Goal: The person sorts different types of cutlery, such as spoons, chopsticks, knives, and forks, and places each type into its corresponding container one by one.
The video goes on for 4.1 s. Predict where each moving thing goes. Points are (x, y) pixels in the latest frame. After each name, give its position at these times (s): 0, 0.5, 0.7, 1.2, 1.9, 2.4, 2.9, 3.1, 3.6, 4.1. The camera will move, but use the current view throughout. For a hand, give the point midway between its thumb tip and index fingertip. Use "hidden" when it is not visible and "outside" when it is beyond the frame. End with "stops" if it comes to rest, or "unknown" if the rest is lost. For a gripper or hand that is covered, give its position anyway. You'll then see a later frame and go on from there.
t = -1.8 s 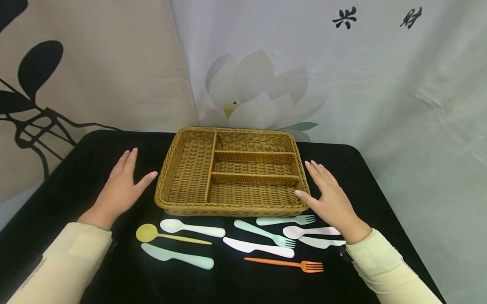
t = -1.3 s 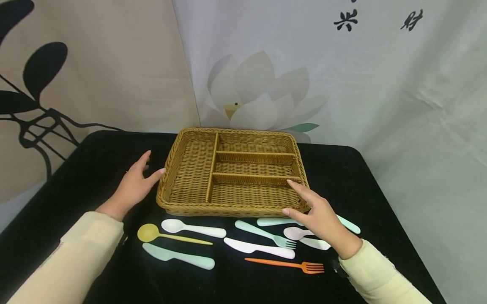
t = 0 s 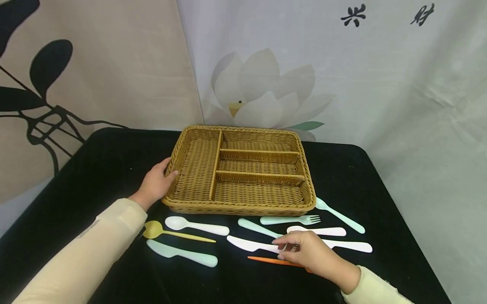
orange plastic fork: (288, 263) (282, 262) (282, 262) (283, 263) (278, 220) (276, 191) (270, 184) (269, 186) (264, 191) (264, 197)
right hand: (270, 250) (276, 262) (276, 264) (278, 264) (273, 222) (269, 192) (262, 185) (258, 186) (254, 191) (255, 197)

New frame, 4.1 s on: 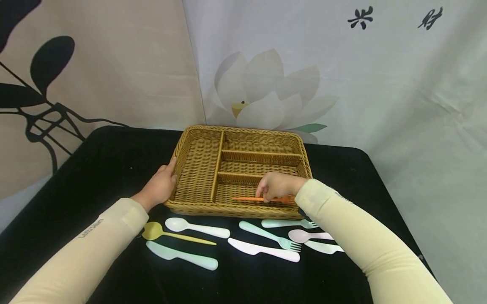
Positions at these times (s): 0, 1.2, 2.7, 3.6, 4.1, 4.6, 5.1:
mint green plastic fork: (270, 236) (270, 236) (270, 236) (267, 234) (267, 235) (264, 236) (259, 229)
right hand: (256, 199) (259, 191) (263, 229) (262, 233) (260, 235) (258, 236) (252, 229)

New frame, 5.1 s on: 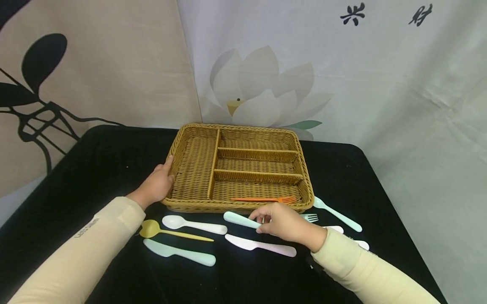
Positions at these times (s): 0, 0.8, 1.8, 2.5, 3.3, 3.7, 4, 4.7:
mint green plastic fork: (256, 225) (259, 192) (261, 181) (259, 190) (259, 196) stops
right hand: (249, 225) (253, 193) (254, 182) (252, 190) (253, 196) (254, 193) (254, 190) (267, 176)

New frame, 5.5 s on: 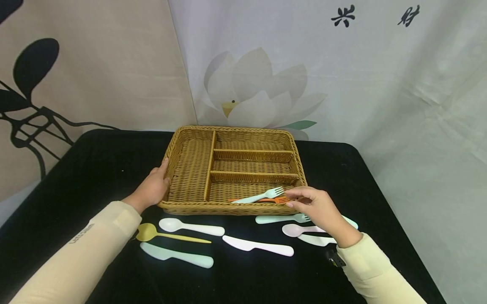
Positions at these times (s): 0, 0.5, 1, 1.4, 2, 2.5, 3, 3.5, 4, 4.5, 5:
mint green plastic fork: (285, 218) (285, 218) (285, 218) (285, 218) (283, 218) (283, 221) (284, 221) (284, 225) (283, 222) (281, 204) (274, 185)
right hand: (282, 199) (288, 213) (290, 221) (288, 222) (284, 222) (283, 222) (282, 222) (283, 225) (283, 224) (280, 207) (273, 188)

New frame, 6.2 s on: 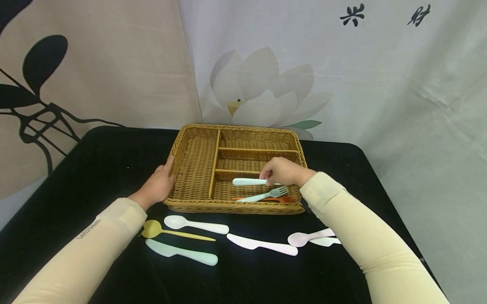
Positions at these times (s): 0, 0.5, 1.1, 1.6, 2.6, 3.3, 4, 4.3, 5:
mint green plastic fork: (263, 182) (258, 187) (255, 191) (253, 190) (247, 191) stops
right hand: (259, 183) (254, 188) (253, 190) (253, 187) (252, 176) (235, 198) (212, 217) (206, 222) (202, 225)

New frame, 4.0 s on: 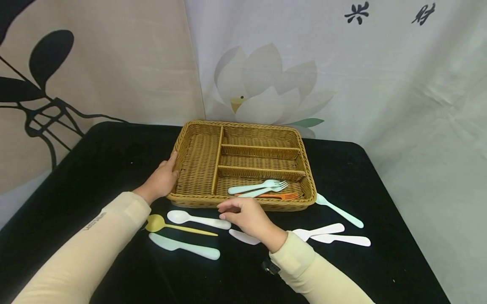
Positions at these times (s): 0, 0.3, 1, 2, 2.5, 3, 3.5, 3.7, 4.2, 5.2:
white plastic spoon: (199, 220) (199, 220) (199, 219) (198, 221) (199, 217) (220, 197) (239, 177) (245, 170) (257, 156) (267, 141)
right hand: (215, 213) (209, 217) (205, 221) (205, 224) (209, 221) (229, 201) (246, 181) (252, 174) (263, 160) (271, 145)

